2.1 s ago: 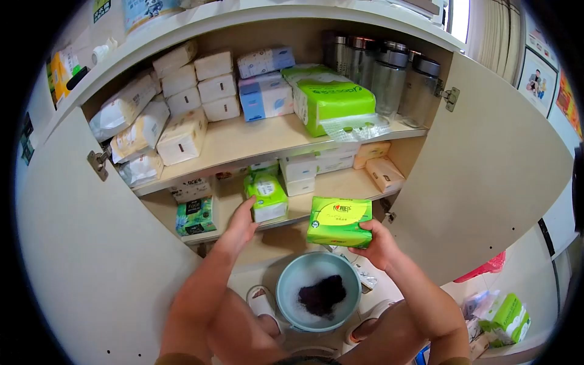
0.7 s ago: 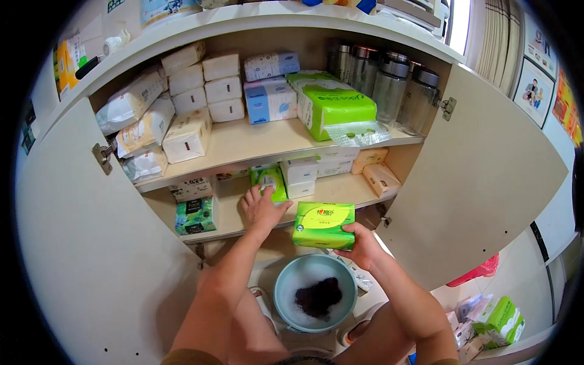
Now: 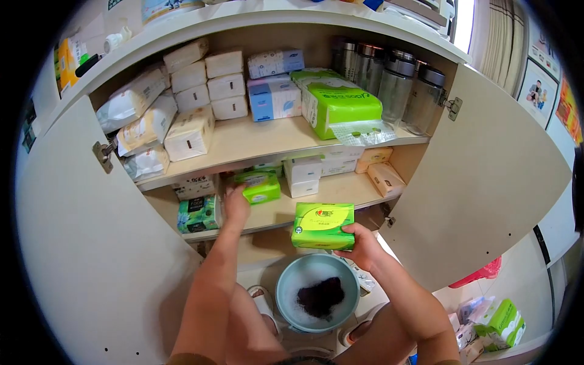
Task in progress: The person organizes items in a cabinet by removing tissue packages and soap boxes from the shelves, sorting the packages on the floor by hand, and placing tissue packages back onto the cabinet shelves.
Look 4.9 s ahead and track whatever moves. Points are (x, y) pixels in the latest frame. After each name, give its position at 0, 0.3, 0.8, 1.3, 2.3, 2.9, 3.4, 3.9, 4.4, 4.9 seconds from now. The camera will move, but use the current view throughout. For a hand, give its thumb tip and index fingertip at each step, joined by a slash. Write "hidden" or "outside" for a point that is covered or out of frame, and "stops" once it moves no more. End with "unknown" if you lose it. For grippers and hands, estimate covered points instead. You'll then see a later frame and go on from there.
green tissue pack with oval logo: (258, 187) (270, 184) (278, 192) stops
green and yellow tissue pack: (324, 225) (323, 225) (302, 223) (273, 207) (274, 205) (277, 204) (273, 208) (257, 184) (271, 176) (271, 177)
left hand: (243, 196)/(244, 182) (253, 193)/(256, 181) (286, 212)/(292, 217) (254, 202)/(258, 201) (260, 200)/(260, 197) (263, 189)/(267, 184) (261, 203)/(261, 199) (241, 181)/(236, 177) (248, 168)/(250, 169) (248, 176)/(245, 183)

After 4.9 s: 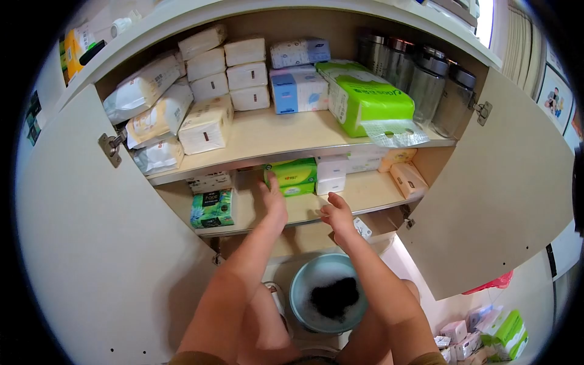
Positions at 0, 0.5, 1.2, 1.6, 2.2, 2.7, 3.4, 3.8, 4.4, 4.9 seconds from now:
white tissue pack with branch print: (362, 229) (362, 229) (362, 229) (362, 229) (362, 229) (353, 234) (357, 235) (361, 237) (281, 225) (252, 209)
left hand: (268, 171)/(264, 177) (286, 181)/(266, 182) (297, 187)/(272, 179) (344, 205)/(333, 190) (353, 237)/(355, 229) (340, 236)/(333, 224) (355, 236)/(347, 230) (356, 241)/(354, 238) (277, 235)/(283, 230) (246, 219)/(245, 212)
right hand: (324, 204)/(329, 191) (326, 206)/(330, 195) (345, 201)/(345, 191) (427, 199)/(423, 190) (405, 257)/(404, 250) (365, 247)/(367, 243) (364, 235)/(360, 242) (373, 236)/(364, 236) (302, 249)/(303, 224) (285, 252)/(285, 234)

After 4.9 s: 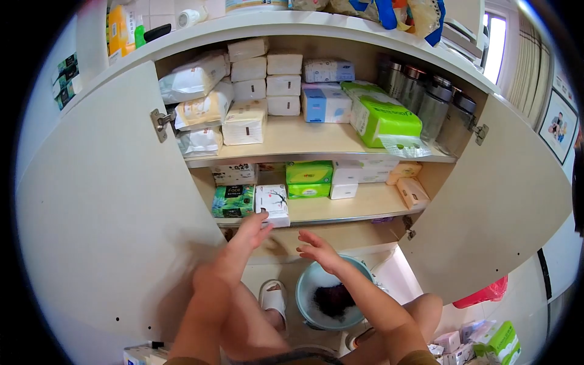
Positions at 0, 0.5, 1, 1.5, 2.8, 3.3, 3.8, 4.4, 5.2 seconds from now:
white tissue pack with branch print: (272, 204) (272, 199) (272, 189) (274, 180) (275, 187) stops
white tissue pack with branch print: hidden hidden hidden hidden (374, 282) (386, 263) (361, 237) (310, 211) (272, 182)
left hand: (267, 212)/(265, 207) (264, 222)/(261, 209) (274, 206)/(271, 198) (276, 194)/(271, 188) (381, 241)/(379, 238) (366, 236)/(366, 235) (347, 230)/(347, 235) (289, 203)/(298, 201) (262, 183)/(267, 183)
right hand: (301, 244)/(301, 230) (303, 245)/(301, 236) (306, 243)/(303, 238) (326, 239)/(322, 233) (372, 295)/(381, 278) (385, 274)/(396, 263) (370, 251)/(373, 236) (340, 216)/(335, 211) (332, 237)/(328, 231)

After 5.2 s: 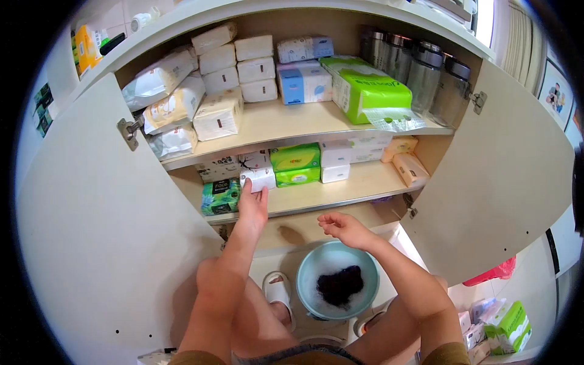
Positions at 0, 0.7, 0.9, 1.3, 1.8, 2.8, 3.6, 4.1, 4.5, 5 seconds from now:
left hand: (246, 175)/(252, 175) (250, 170)/(251, 170) (256, 175)/(252, 171) (290, 173)/(286, 166) (361, 197)/(363, 192) (463, 331)/(463, 329) (452, 362)/(453, 361) outside/(447, 364) outside/(445, 364) outside/(441, 359)
right hand: (324, 225)/(320, 219) (323, 227)/(318, 220) (325, 226)/(320, 219) (336, 226)/(331, 219) (398, 208)/(396, 196) (426, 343)/(425, 342) outside outside outside outside

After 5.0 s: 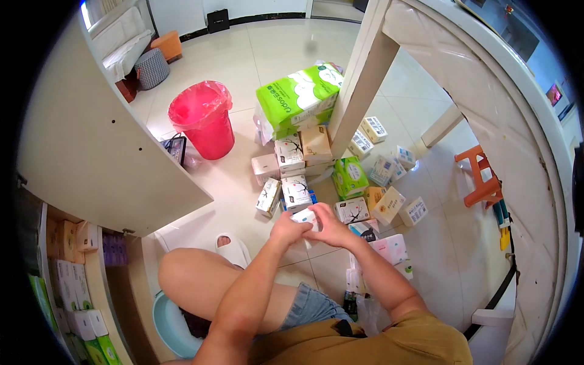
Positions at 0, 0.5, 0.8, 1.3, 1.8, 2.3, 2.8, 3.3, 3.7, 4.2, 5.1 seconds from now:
white tissue pack with blue and pink print: (306, 221) (305, 219) (301, 219) (297, 217) (292, 214) (290, 213) (272, 204) (204, 198) (90, 285) (88, 313) (82, 339)
blue, black and white tissue pack: (364, 231) (361, 234) (357, 235) (308, 247) (305, 247) (305, 247) (305, 247) (305, 247) (305, 247) hidden hidden
green tissue pack with oval logo: (350, 176) (350, 176) (350, 176) (350, 176) (350, 176) (347, 175) (315, 199) (264, 171) (100, 232) (73, 285) (86, 309)
left hand: (312, 224)/(296, 213) (302, 217)/(288, 214) (296, 217)/(280, 215) (291, 213)/(277, 212) (285, 210)/(281, 209) (280, 211)/(279, 210) (272, 204)/(251, 207) (205, 221)/(192, 206) (96, 304)/(103, 284) (95, 323)/(101, 313) (81, 346)/(81, 342)
right hand: (306, 233)/(311, 206) (359, 222)/(366, 218) (359, 227)/(366, 221) (322, 233)/(324, 234) (352, 205)/(364, 193) (340, 188)/(363, 176) (321, 207)/(320, 207) (263, 211)/(276, 167) (113, 247)/(113, 209) (76, 275)/(77, 266) (90, 313)/(87, 290)

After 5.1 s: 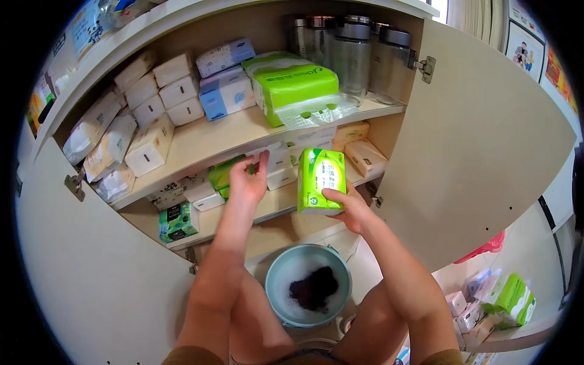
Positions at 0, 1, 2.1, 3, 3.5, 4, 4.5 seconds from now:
white tissue pack with blue and pink print: (258, 156) (273, 143) stops
green tissue pack with oval logo: (321, 181) (220, 189) (227, 160) (230, 154) (243, 156) stops
left hand: (249, 153)/(251, 152) (206, 182)/(219, 177) (229, 166)/(207, 169) (247, 169)/(239, 153) (267, 167)/(264, 156) (265, 161)/(262, 144) (314, 194)/(316, 187)
right hand: (325, 190)/(333, 175) (300, 196)/(295, 195) (309, 191)/(304, 183) (290, 201)/(285, 200) (289, 200)/(284, 200) (303, 198)/(298, 195) (341, 200)/(337, 190)

